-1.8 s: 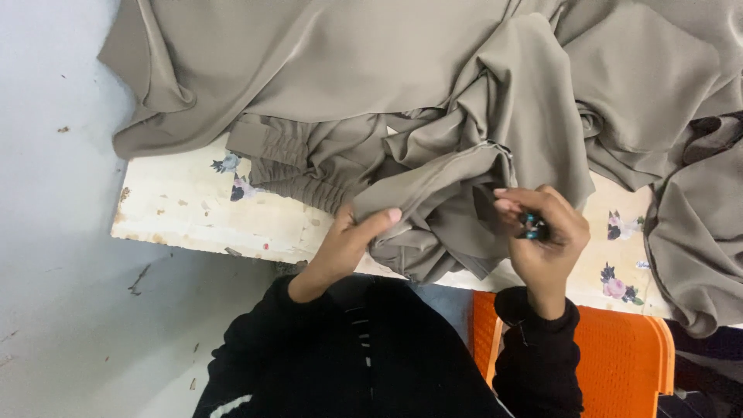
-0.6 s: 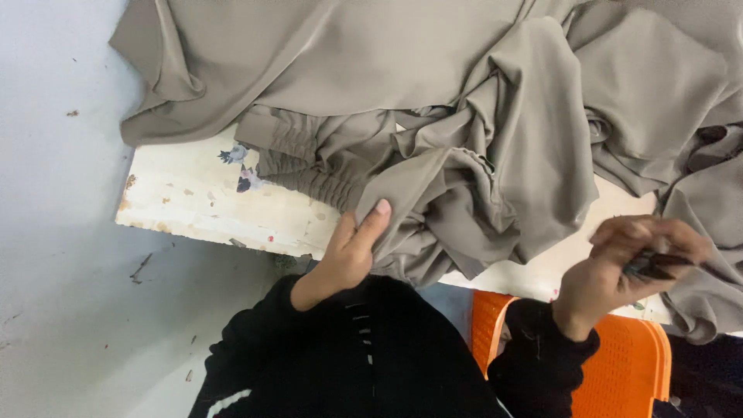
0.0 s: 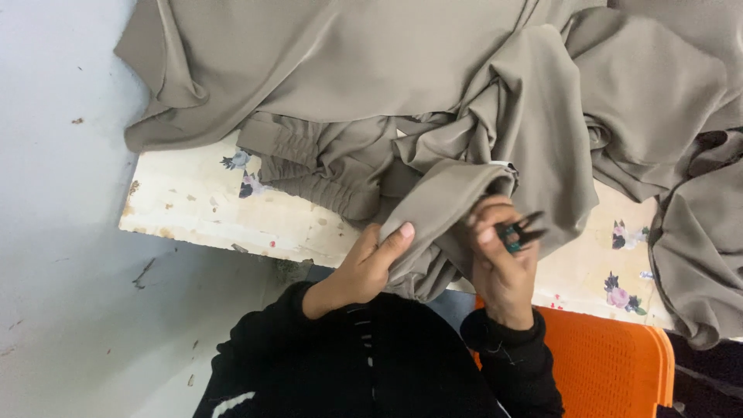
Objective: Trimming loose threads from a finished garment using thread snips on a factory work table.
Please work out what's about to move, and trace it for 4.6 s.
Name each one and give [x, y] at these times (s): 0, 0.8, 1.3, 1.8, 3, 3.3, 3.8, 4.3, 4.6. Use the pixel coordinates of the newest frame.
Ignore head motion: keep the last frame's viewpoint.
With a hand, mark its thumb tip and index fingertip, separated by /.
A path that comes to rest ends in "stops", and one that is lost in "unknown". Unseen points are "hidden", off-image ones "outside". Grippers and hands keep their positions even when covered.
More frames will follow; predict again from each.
black and teal thread snips: [517, 233] [557, 262] [470, 285] [536, 280] [475, 265] [471, 266] [469, 264] [459, 269] [482, 283]
left hand: [401, 234]/[413, 260] [392, 236]/[408, 199] [403, 249]/[419, 252] [400, 240]/[417, 253] [418, 237]/[410, 268] [422, 243]/[397, 272] [423, 244]/[411, 288] [421, 244]/[413, 278] [412, 239]/[436, 239]
right hand: [480, 228]/[477, 223] [535, 225]/[542, 222] [476, 224]/[465, 229] [501, 259]/[505, 258] [453, 262]/[479, 253] [448, 261]/[479, 255] [453, 257]/[471, 255] [448, 265]/[463, 260] [459, 259]/[483, 245]

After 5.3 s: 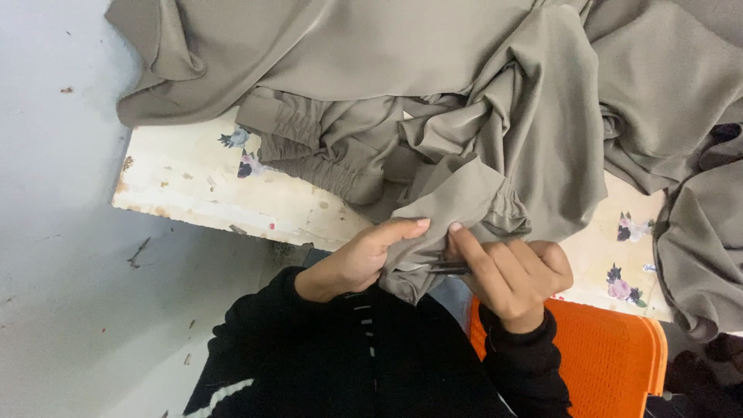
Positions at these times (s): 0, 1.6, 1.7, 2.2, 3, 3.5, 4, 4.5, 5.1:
black and teal thread snips: [454, 268] [502, 247] [498, 264] [490, 271] [499, 263] [534, 283] [477, 273] [514, 281] [503, 275]
left hand: [419, 228]/[439, 230] [418, 211]/[433, 177] [423, 218]/[438, 185] [440, 249]/[454, 213] [426, 220]/[425, 163] [418, 220]/[415, 157] [427, 230]/[409, 153] [416, 221]/[369, 138] [427, 232]/[425, 152]
right hand: [458, 234]/[456, 231] [462, 244]/[495, 221] [456, 244]/[485, 224] [461, 233]/[472, 234] [456, 237]/[473, 218] [508, 255]/[498, 265] [452, 237]/[459, 234] [475, 263]/[480, 265] [463, 240]/[473, 228]

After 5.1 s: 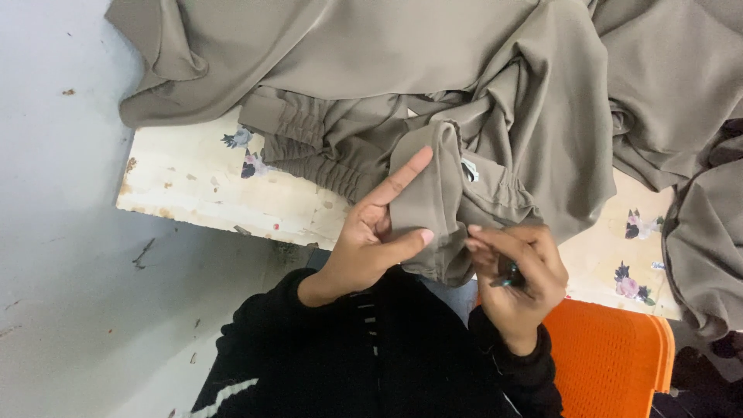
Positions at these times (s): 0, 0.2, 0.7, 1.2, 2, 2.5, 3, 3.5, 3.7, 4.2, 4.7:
black and teal thread snips: [510, 278] [501, 272] [653, 302] [500, 272] [490, 220] [486, 253] [498, 249] [504, 288] [504, 285] [520, 292] [502, 290]
left hand: [433, 234]/[431, 153] [437, 238]/[435, 155] [417, 219]/[397, 133] [423, 221]/[391, 126] [435, 251]/[394, 172] [439, 242]/[412, 166] [428, 229]/[428, 196] [430, 236]/[393, 157] [434, 245]/[392, 161] [421, 231]/[363, 155] [433, 250]/[366, 170]
right hand: [469, 242]/[479, 230] [482, 246]/[479, 241] [681, 296]/[670, 294] [475, 246]/[487, 233] [453, 204]/[458, 204] [468, 222]/[462, 227] [471, 247]/[493, 231] [459, 255]/[466, 247] [460, 256]/[467, 250] [476, 264]/[483, 258] [473, 263]/[482, 265]

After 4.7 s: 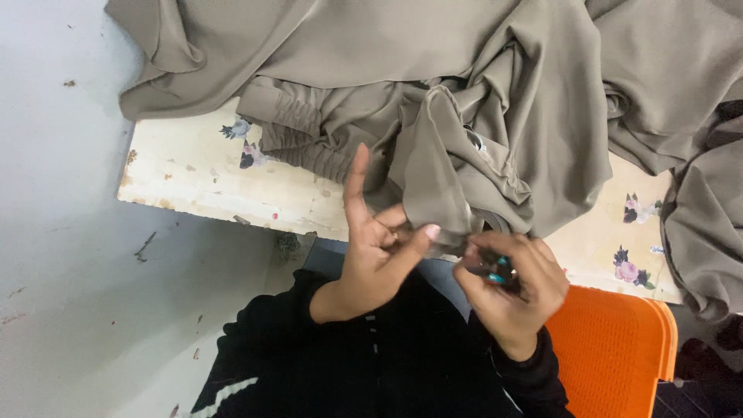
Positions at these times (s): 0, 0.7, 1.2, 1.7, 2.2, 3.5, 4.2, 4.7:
black and teal thread snips: [498, 271] [502, 259] [487, 258] [479, 253] [488, 239] [482, 252] [483, 255] [554, 205]
taupe elastic-waist trousers: [498, 136] [495, 134] [491, 129] [489, 128] [488, 130] [494, 128] [490, 129] [482, 128]
left hand: [428, 231]/[362, 155] [439, 242]/[373, 149] [419, 204]/[374, 131] [410, 200]/[367, 128] [433, 234]/[422, 175] [406, 208]/[379, 134] [410, 211]/[384, 140] [395, 186]/[364, 116]
right hand: [469, 246]/[477, 246] [469, 243]/[479, 236] [454, 251]/[488, 230] [456, 243]/[477, 237] [454, 211]/[460, 217] [458, 240]/[463, 248] [457, 237]/[458, 249] [511, 198]/[521, 206]

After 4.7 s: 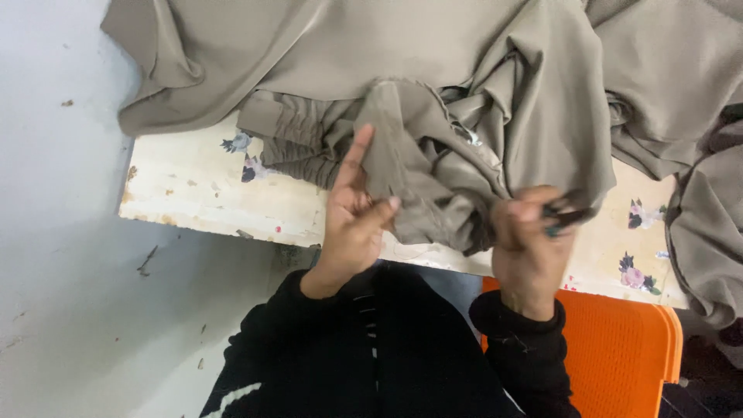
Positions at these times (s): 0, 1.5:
black and teal thread snips: [561, 216] [446, 205]
taupe elastic-waist trousers: [485, 139] [473, 151]
left hand: [399, 200]/[365, 128] [387, 264]/[331, 225]
right hand: [517, 209]/[527, 217] [434, 214]/[436, 174]

